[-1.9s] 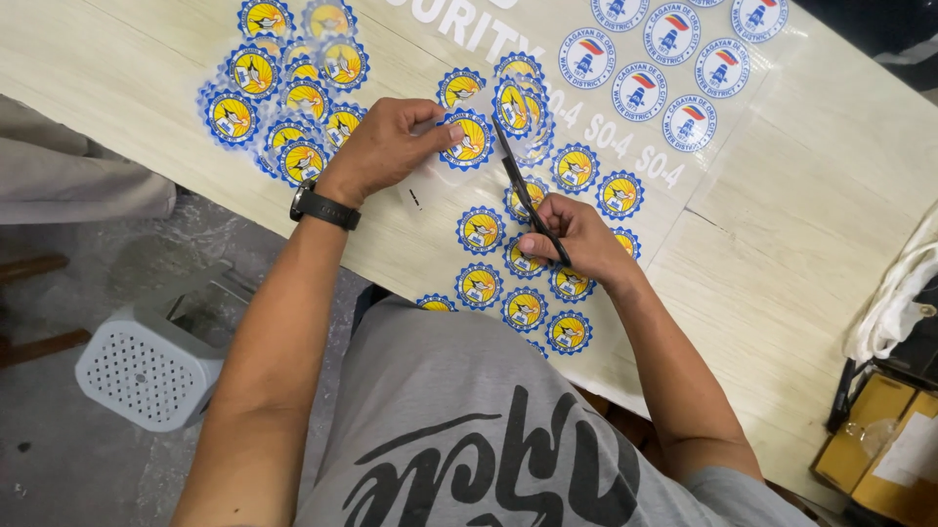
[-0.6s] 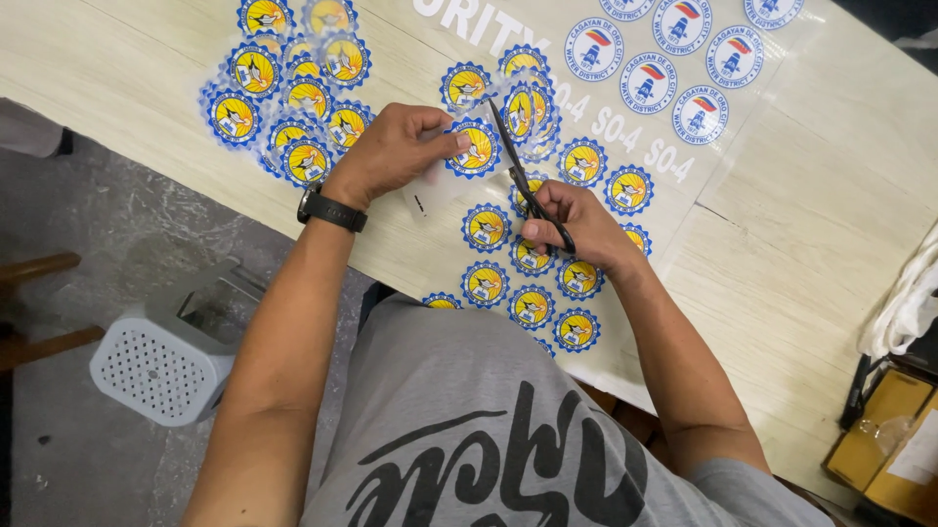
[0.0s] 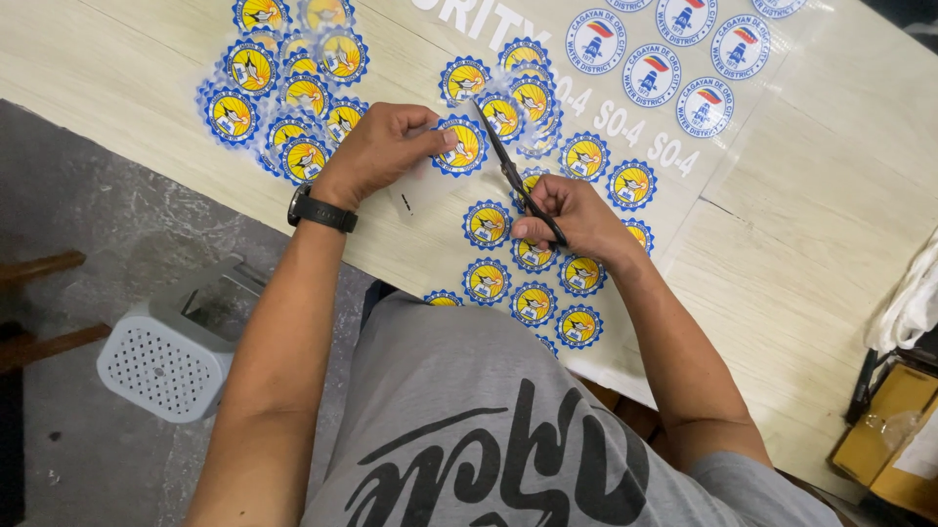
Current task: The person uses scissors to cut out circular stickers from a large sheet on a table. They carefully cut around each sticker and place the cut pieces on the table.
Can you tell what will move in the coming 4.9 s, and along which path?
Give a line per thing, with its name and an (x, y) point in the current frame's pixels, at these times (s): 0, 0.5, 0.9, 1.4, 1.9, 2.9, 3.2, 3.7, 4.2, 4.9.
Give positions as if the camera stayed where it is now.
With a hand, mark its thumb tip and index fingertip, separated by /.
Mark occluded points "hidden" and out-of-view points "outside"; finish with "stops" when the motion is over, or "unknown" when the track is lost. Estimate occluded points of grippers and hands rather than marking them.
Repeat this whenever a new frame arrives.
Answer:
black scissors: (511, 171) (556, 76) (561, 109) (497, 144) (503, 142) (548, 58) (604, 35) (627, 57) (629, 48) (637, 57)
round yellow and blue sticker: (457, 145) (448, 119) (415, 67) (443, 80) (455, 91) (483, 99) (481, 106) hidden hidden hidden
round yellow and blue sticker: (500, 116) (497, 113) (497, 113) (497, 113) (481, 119) (457, 129) hidden hidden hidden hidden
clear film scrap with black mark: (419, 189) (499, 150) (479, 42) (518, 59) (524, 75) (366, 11) (366, 11) (366, 11) (366, 11) hidden
small pile of yellow and blue stickers: (520, 94) (520, 94) (520, 94) (520, 94) (520, 94) (520, 94) (531, 71) (461, 92) (360, 114) (302, 81)
left hand: (447, 137)/(447, 142) (463, 139)/(435, 101) (430, 70)/(375, 102) (460, 83)/(405, 114) (475, 97)/(453, 97) (460, 121)/(451, 112) (469, 80)/(447, 92) (469, 146)/(487, 103) (416, 157)/(421, 106) (407, 30)/(401, 26)
right hand: (513, 236)/(530, 222) (513, 155)/(548, 136) (530, 181)/(554, 172) (478, 207)/(504, 201) (477, 206)/(500, 190) (522, 117)/(559, 94) (591, 95)/(617, 72) (598, 93)/(645, 85) (602, 88)/(653, 82) (607, 93)/(658, 86)

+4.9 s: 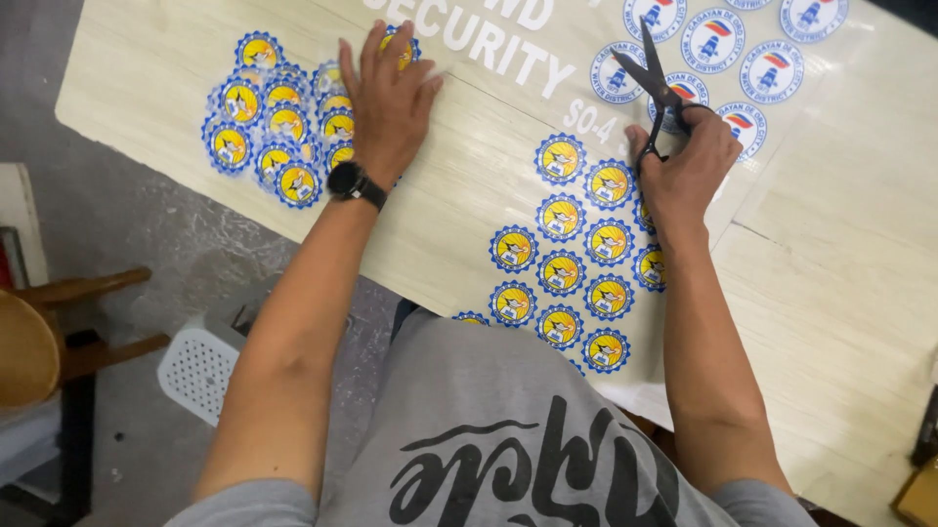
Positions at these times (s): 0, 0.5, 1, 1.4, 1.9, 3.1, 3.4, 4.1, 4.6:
black scissors: (661, 92) (672, 90) (652, 206) (652, 229) (659, 234) (648, 217) (647, 218) (678, 212) (701, 213)
large clear sticker sheet: (619, 164) (649, 196) (619, 240) (600, 268) (645, 280) (691, 234) (666, 244) (668, 261) (696, 268)
small pile of yellow and blue stickers: (340, 129) (424, 157) stops
left hand: (438, 75)/(432, 72) (566, 312)/(592, 276) (616, 227)/(628, 188) (574, 283)/(593, 246) (606, 264)/(607, 203) (638, 284)/(663, 256) (599, 274)/(616, 250) (611, 265)/(620, 252) (656, 241)/(680, 205)
right hand: (631, 127)/(683, 119) (645, 125)/(691, 114) (622, 232)/(665, 229) (635, 215)/(672, 215) (627, 253)/(670, 258) (622, 238)/(664, 242) (620, 238)/(663, 242) (647, 234)/(689, 237) (669, 235)/(703, 240)

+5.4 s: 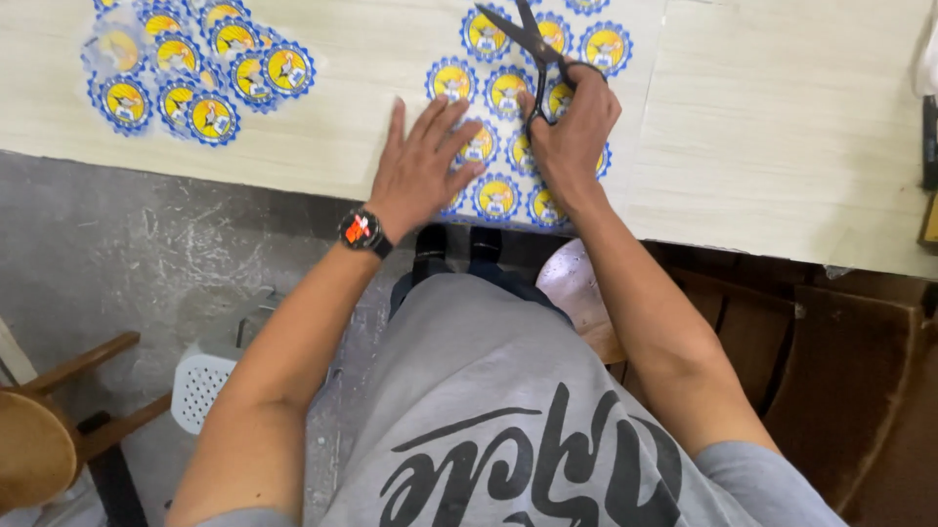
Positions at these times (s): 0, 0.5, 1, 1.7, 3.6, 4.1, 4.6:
black scissors: (538, 48) (532, 62) (558, 90) (507, 144) (489, 131) (473, 126) (475, 62)
large clear sticker sheet: (531, 102) (525, 113) (539, 154) (535, 155) (527, 19) (508, 66) outside
round yellow and blue sticker: hidden hidden (479, 245) (473, 266) hidden hidden hidden
left hand: (484, 164)/(481, 122) (444, 130)/(435, 145) (462, 246)/(459, 243) (456, 266)/(449, 252) unknown
right hand: (523, 89)/(562, 74) (518, 103)/(558, 85) (535, 96)/(574, 77) (497, 195)/(537, 173) (479, 177)/(515, 154) (466, 170)/(506, 147) (465, 126)/(502, 110)

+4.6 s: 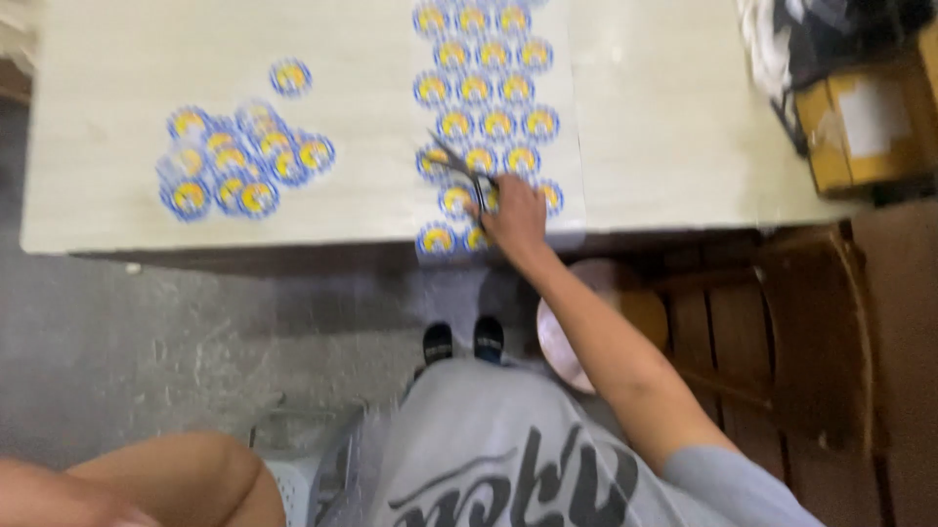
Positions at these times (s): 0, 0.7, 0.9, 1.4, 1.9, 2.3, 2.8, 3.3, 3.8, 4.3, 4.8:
black scissors: (467, 170) (469, 200) (478, 250) (457, 212) (485, 223) (512, 421) (462, 382) (489, 374) (485, 359) stops
large clear sticker sheet: (491, 124) (495, 218) (490, 268) (487, 238) (478, 259) (500, 265) stops
round yellow and blue sticker: hidden hidden hidden (451, 324) (450, 319) (467, 303) (470, 308) (466, 306) stops
left hand: (257, 365)/(209, 350) (459, 365)/(440, 347) (434, 350)/(401, 349) (442, 322)/(425, 322) (437, 348)/(438, 344) (443, 334)/(447, 332) (443, 340)/(445, 340) (441, 335)/(441, 336) (464, 332)/(453, 326) stops
right hand: (468, 215)/(493, 199) (466, 239)/(494, 227) (465, 238)/(490, 217) (455, 247)/(485, 233) (465, 256)/(495, 247) (502, 458)/(521, 444) (452, 411)/(469, 407) (472, 400)/(482, 401) (470, 395)/(481, 396) (473, 393)/(486, 397) (471, 383)/(486, 387)

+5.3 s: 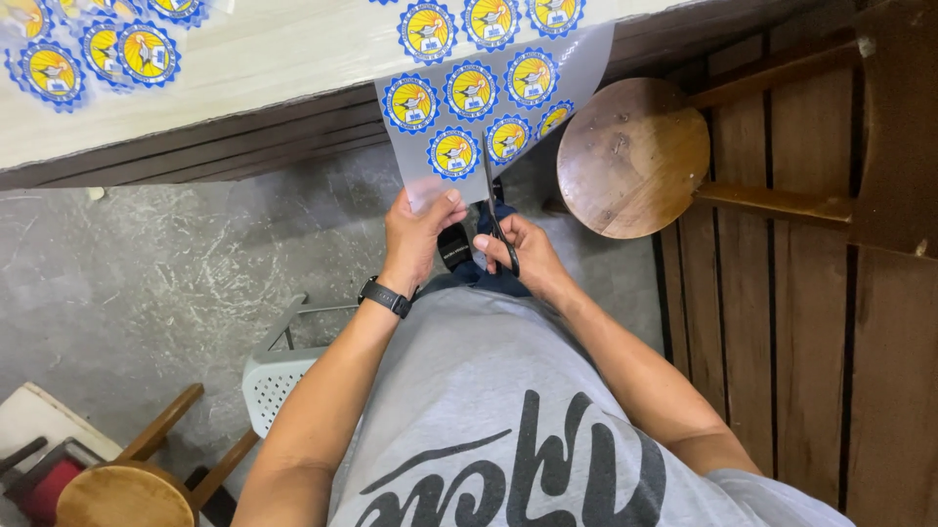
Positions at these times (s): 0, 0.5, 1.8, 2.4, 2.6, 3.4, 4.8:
black scissors: (492, 206) (490, 206) (509, 190) (504, 179) (504, 178) (501, 177) (514, 165)
large clear sticker sheet: (490, 82) (488, 80) (479, 62) (475, 44) (474, 47) (477, 33) (469, 44)
round yellow and blue sticker: (454, 154) (451, 155) (448, 167) (448, 167) (446, 171) (452, 172) (448, 183)
left hand: (455, 193)/(439, 186) (455, 195)/(438, 186) (445, 152)/(438, 157) (444, 158)/(438, 162) (442, 161)/(437, 165) (441, 163)/(434, 166) (444, 171)/(438, 172)
right hand: (475, 242)/(491, 243) (476, 246)/(494, 244) (526, 233)/(532, 218) (534, 229)/(538, 213) (535, 226)/(539, 210) (530, 223)/(532, 208) (554, 198)/(557, 182)

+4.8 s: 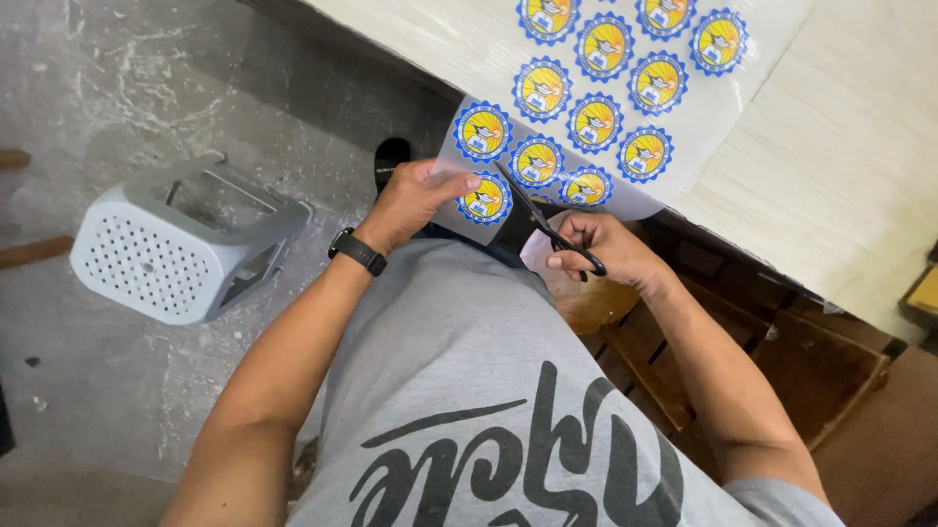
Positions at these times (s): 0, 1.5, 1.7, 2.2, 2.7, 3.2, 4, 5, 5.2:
black scissors: (536, 215) (515, 211) (506, 212) (501, 210) (557, 109) (551, 129) (512, 232) (520, 226) (520, 226)
large clear sticker sheet: (598, 110) (580, 128) (572, 126) (622, 107) (622, 107) (608, 146) (618, 187) stops
round yellow and blue sticker: (484, 198) (448, 245) (443, 247) (429, 263) (413, 161) outside stops
left hand: (485, 182)/(477, 175) (464, 213)/(460, 210) (462, 219)/(458, 215) (433, 234)/(434, 225) outside (481, 183)/(466, 174) (531, 192)/(520, 193) stops
right hand: (547, 267)/(558, 256) (548, 249)/(565, 228) (535, 254)/(553, 232) (522, 248)/(537, 224) (539, 161)/(557, 167) (527, 200)/(561, 196) (479, 267)/(489, 268) (484, 260)/(498, 269) (482, 261)/(497, 270)

